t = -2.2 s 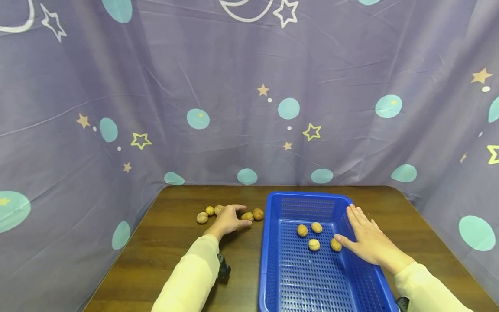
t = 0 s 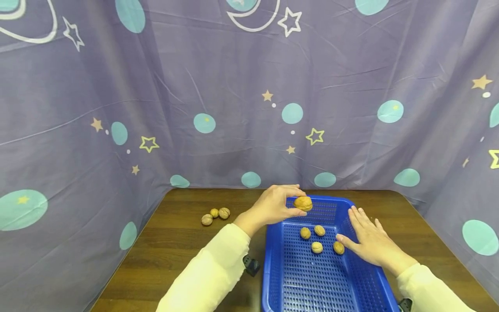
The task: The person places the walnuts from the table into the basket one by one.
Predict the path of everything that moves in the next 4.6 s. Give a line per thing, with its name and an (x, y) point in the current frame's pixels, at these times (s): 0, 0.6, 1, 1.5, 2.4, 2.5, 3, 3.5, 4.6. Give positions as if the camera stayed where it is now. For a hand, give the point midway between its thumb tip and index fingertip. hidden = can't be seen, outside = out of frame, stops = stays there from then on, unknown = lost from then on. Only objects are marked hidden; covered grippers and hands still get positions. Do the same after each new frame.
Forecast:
large golden-brown walnut: (303, 204) (331, 214) (324, 224) (318, 230) stops
left hand: (301, 206) (327, 217) (319, 226) (313, 232) (320, 215) (315, 207) (264, 194) (256, 209) (258, 218)

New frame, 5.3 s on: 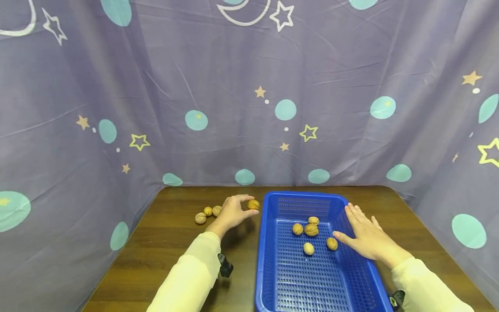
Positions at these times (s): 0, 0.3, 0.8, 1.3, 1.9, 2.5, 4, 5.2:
dark brown walnut: (253, 205) (266, 202) (304, 202) (316, 212) (312, 226) (309, 238) (295, 244) (295, 244)
left hand: (251, 205) (264, 203) (302, 203) (314, 213) (310, 227) (309, 230) (292, 199) (195, 211)

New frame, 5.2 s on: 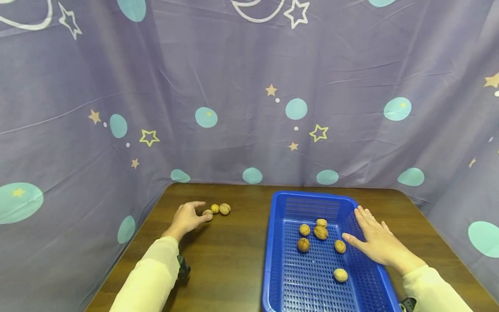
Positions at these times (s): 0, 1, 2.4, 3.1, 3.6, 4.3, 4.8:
pale tan walnut: (207, 214) (209, 214) (304, 208) (321, 211) (315, 224) (315, 240) (314, 241)
left hand: (203, 208) (207, 214) (303, 210) (319, 212) (314, 227) (313, 231) (323, 213)

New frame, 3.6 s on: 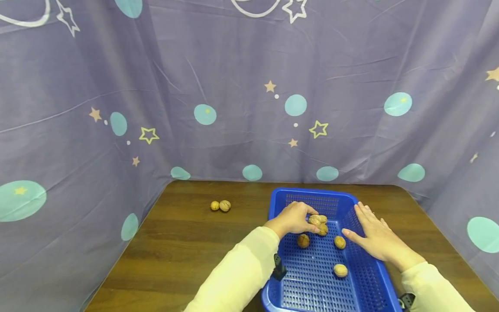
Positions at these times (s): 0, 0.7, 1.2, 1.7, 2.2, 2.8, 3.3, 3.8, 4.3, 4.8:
pale tan walnut: (315, 221) (314, 236) stops
left hand: (314, 223) (313, 227) (322, 210) (278, 178) (210, 191) (207, 205) (214, 204) (212, 210) (209, 216) (215, 215)

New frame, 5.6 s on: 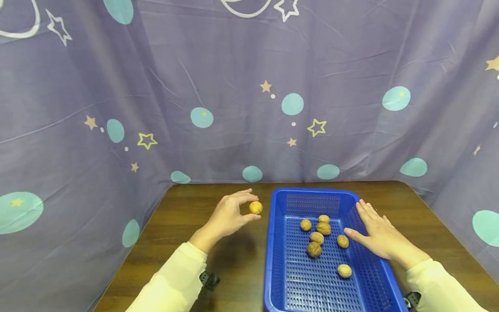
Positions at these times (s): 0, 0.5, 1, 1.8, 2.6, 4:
small yellow walnut: (256, 207) (281, 207) (308, 205) (329, 225) (342, 254) (342, 254)
left hand: (254, 209) (280, 208) (305, 205) (327, 227) (326, 237) (225, 193)

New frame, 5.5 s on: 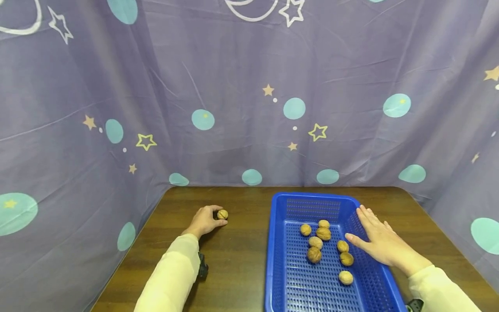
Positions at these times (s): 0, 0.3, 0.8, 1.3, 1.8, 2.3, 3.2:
tan ridged walnut: (222, 214) (223, 215) (234, 214) (258, 207) (289, 208) (318, 216) (330, 238)
left hand: (219, 215) (220, 217) (231, 215) (255, 209) (286, 211) (315, 219) (326, 240)

